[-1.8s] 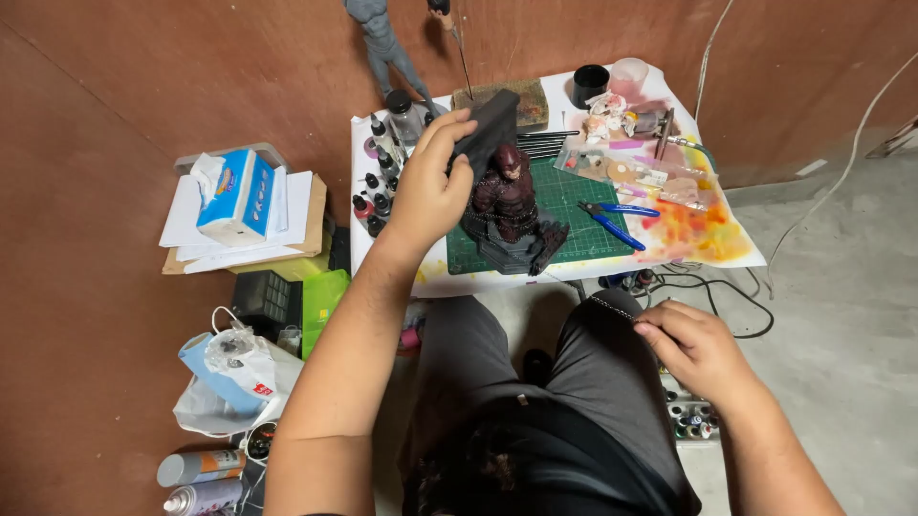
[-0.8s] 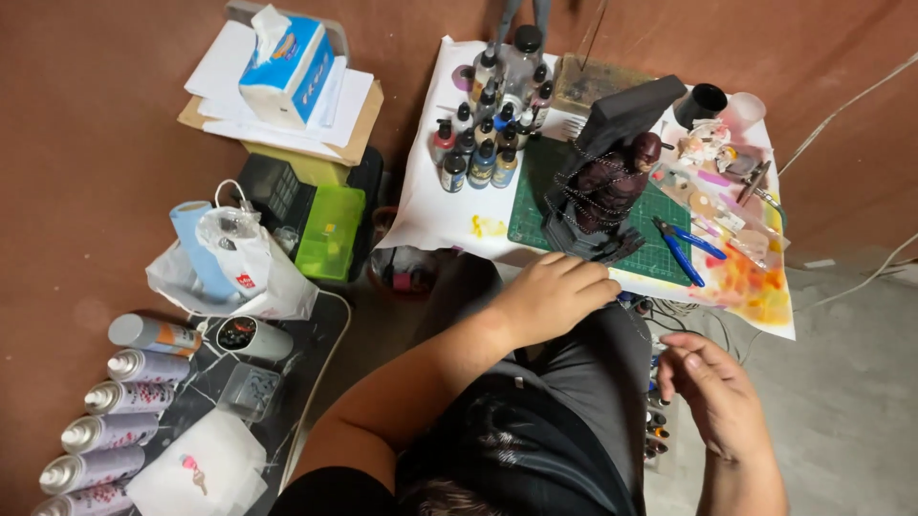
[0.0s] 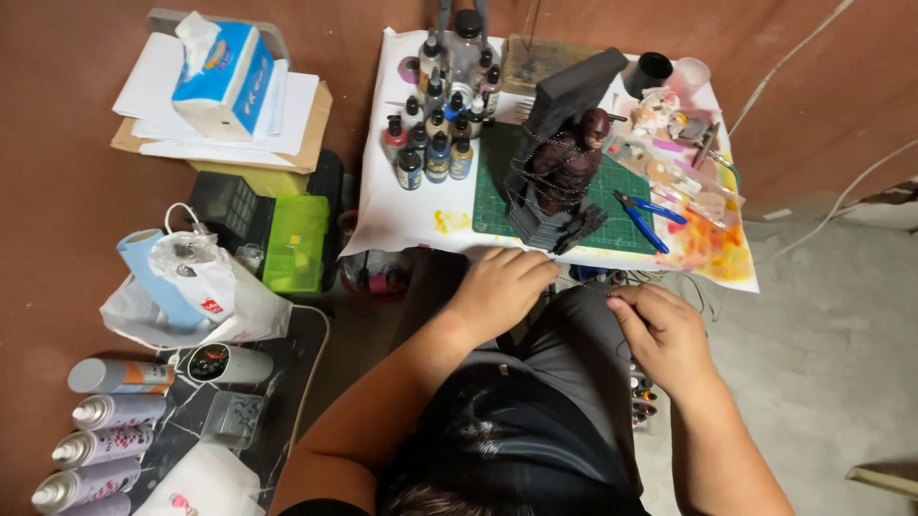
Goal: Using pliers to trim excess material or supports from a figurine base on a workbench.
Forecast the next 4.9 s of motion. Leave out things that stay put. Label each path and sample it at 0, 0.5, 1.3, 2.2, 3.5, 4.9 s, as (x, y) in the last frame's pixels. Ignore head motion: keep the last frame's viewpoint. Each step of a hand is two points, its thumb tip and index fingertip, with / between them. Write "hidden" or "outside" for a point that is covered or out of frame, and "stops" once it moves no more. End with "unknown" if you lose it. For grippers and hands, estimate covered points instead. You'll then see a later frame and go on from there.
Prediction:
thin metal chain: (585, 288) (581, 281) (565, 266) (559, 238) (560, 239) (600, 194)
left hand: (553, 279)/(555, 273) (530, 249)/(538, 245) (551, 267)/(553, 262) (538, 181)/(530, 179) (523, 185)/(522, 179) (575, 85)/(596, 51)
right hand: (610, 297)/(608, 296) (623, 300)/(599, 311) (570, 280)/(573, 273) (589, 270)/(587, 277) (594, 269)/(590, 274) (620, 194)/(618, 199)

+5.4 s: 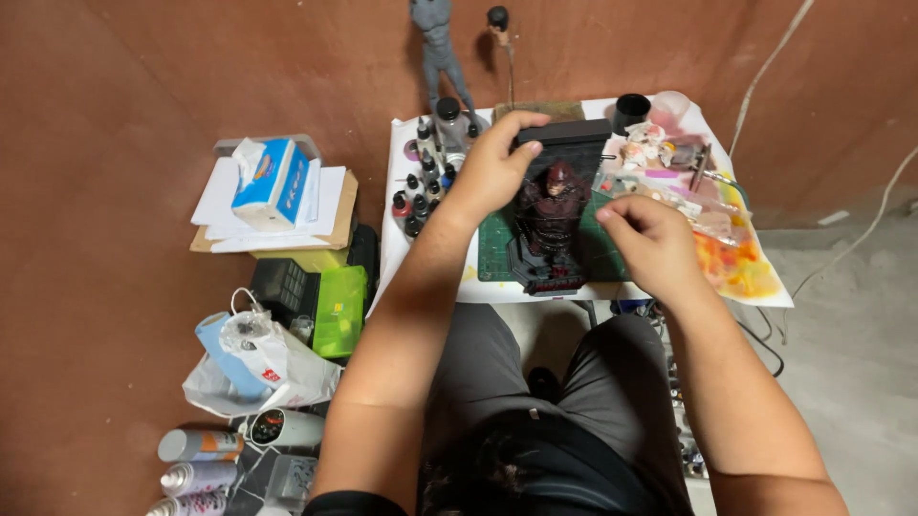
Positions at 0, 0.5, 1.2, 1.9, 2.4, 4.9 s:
thin metal chain: (582, 219) (597, 211) (599, 190) (617, 203) (622, 196) (586, 188)
left hand: (538, 142)/(547, 114) (536, 139)/(546, 111) (539, 142)/(549, 113) (547, 142)/(555, 109) (571, 134)/(579, 119) (463, 440)/(447, 423)
right hand: (603, 212)/(598, 214) (619, 208)/(622, 206) (615, 177)/(617, 174) (651, 192)/(655, 191) (657, 183)/(660, 184) (612, 161)/(607, 166)

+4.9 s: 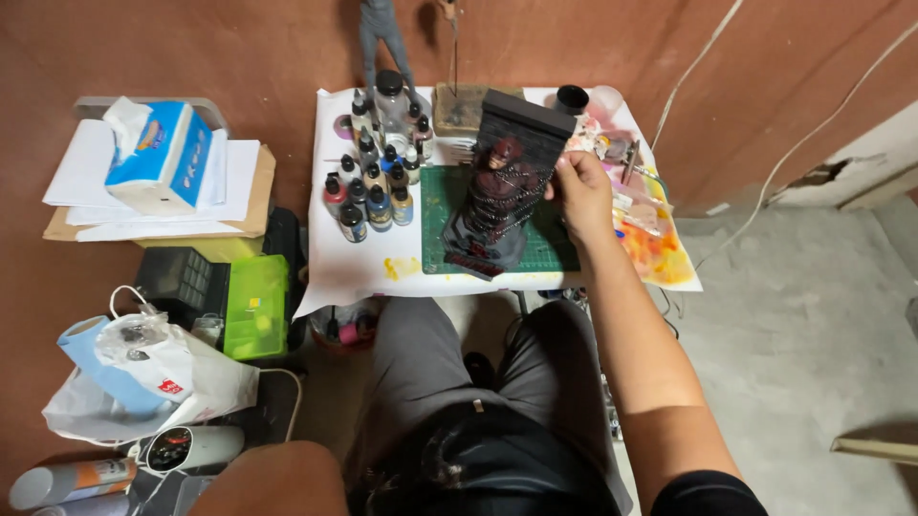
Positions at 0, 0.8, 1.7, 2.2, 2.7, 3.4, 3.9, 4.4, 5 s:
dark red figurine on black wall base: (502, 186) (509, 178) (539, 175) (540, 189) (548, 189) (544, 187) (546, 188) (529, 190) (529, 185)
thin metal chain: (536, 183) (548, 187) (555, 219) (554, 229) (549, 226) (557, 214) (553, 213) (564, 230) (562, 245)
left hand: (450, 473)/(432, 457) (511, 237)/(475, 196) (596, 173)/(559, 147) (576, 179)/(572, 139) (570, 183)/(579, 143) (547, 212)/(531, 171) (539, 229)/(522, 201) (537, 280)/(541, 272) (521, 245)/(506, 230)
right hand: (562, 158)/(557, 162) (568, 175)/(563, 180) (565, 204)/(561, 208) (559, 230)/(562, 230) (554, 232)/(556, 233) (568, 207)/(568, 207) (573, 208)/(570, 209) (587, 235)/(584, 237) (601, 259)/(598, 266)

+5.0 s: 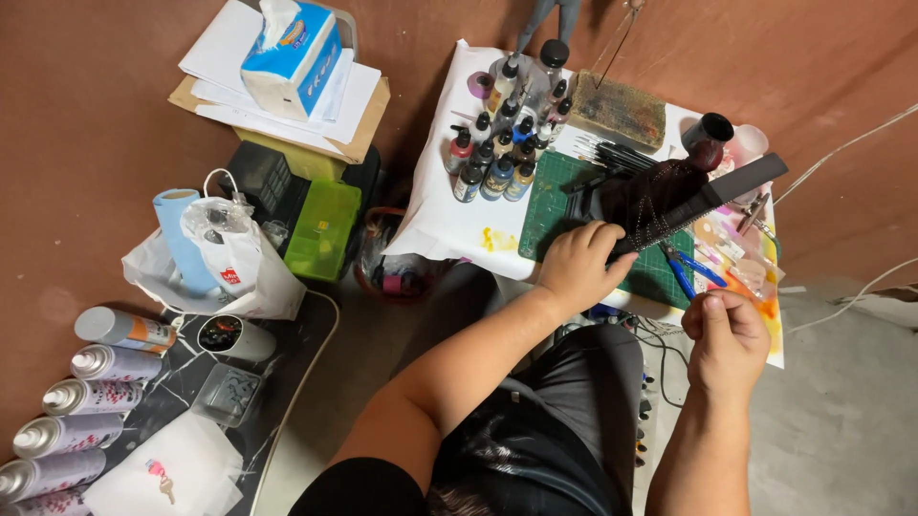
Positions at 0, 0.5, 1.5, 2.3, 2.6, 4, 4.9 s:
thin metal chain: (674, 269) (677, 276) (673, 349) (621, 377) (608, 384) (577, 339) (576, 330)
left hand: (630, 255)/(619, 235) (629, 255)/(616, 237) (665, 305)/(672, 303) (584, 292)/(591, 304) (576, 323)/(574, 290) (606, 432)/(607, 417) (604, 395)/(608, 394)
right hand: (713, 298)/(706, 304) (705, 314)/(696, 316) (678, 383)/(664, 386) (697, 449)/(689, 456) (687, 445)/(672, 434) (623, 430)/(615, 424) (616, 397)/(612, 399)

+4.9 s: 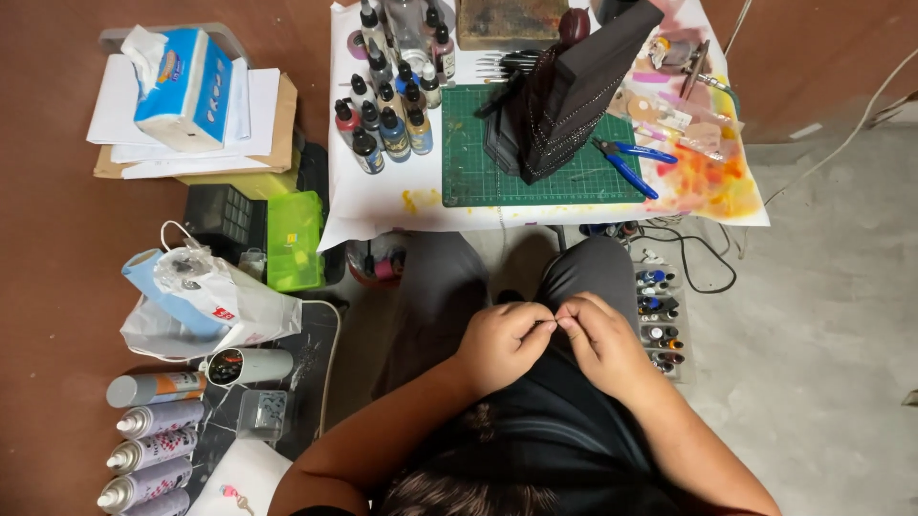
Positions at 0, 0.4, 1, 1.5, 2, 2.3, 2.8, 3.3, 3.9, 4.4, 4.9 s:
thin metal chain: (506, 265) (494, 247) (494, 214) (491, 222) stops
blue-handled pliers: (630, 161) (630, 161) (628, 147) (616, 275) (578, 289) (578, 288) (583, 292) (582, 293) (583, 293) (582, 285) (570, 281)
left hand: (548, 320)/(553, 318) (539, 311)/(543, 308) (519, 249)/(525, 249) (531, 263)/(539, 264) (527, 278)/(541, 278) (527, 282)/(542, 278) (531, 289)/(543, 285) (529, 292)/(541, 289) (529, 292)/(541, 289) (531, 270)/(545, 271) (533, 263)/(542, 264)
right hand: (562, 318)/(561, 321) (566, 301)/(562, 305) (634, 167)/(646, 145) (599, 282)/(582, 264) (576, 299)/(561, 279) (576, 299)/(560, 279) (578, 301)/(567, 287) (578, 300)/(566, 288) (579, 301)/(572, 287) (569, 293)/(563, 271) (557, 289)/(555, 260)

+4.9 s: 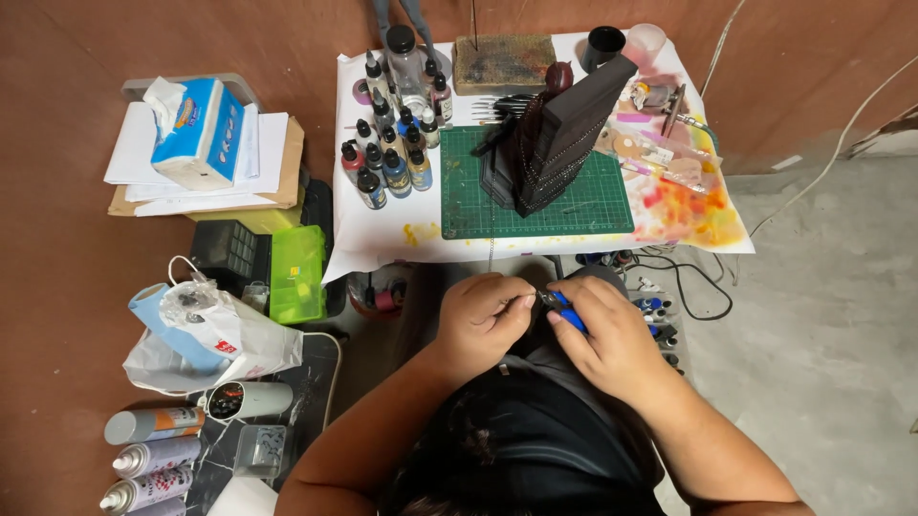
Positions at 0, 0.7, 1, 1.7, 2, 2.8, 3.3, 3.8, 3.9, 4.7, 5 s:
thin metal chain: (491, 257) (489, 258) (490, 258) (493, 251) (496, 258) (495, 255) (495, 252) (492, 265) (492, 266) (489, 273) (473, 267)
blue-handled pliers: (565, 308) (563, 311) (569, 305) (575, 292) (574, 291) (575, 295) (576, 293) (599, 280) (615, 281) (657, 311) (649, 296)
left hand: (529, 291)/(537, 292) (528, 290)/(535, 293) (526, 291)/(533, 288) (527, 285)/(531, 287) (531, 291)/(537, 286) (527, 290)/(532, 294) (524, 288)/(531, 290) (550, 322)/(551, 318) (565, 350)/(567, 350) (484, 216)/(488, 204) (465, 172)/(471, 178)
right hand: (553, 316)/(550, 288) (550, 314)/(549, 292) (559, 311)/(561, 285) (583, 291)/(590, 273) (582, 293)/(587, 274) (583, 296)/(590, 279) (582, 299)/(588, 273) (603, 296)/(610, 269) (616, 296)/(619, 266) (648, 318)/(650, 306) (638, 301)/(639, 292)

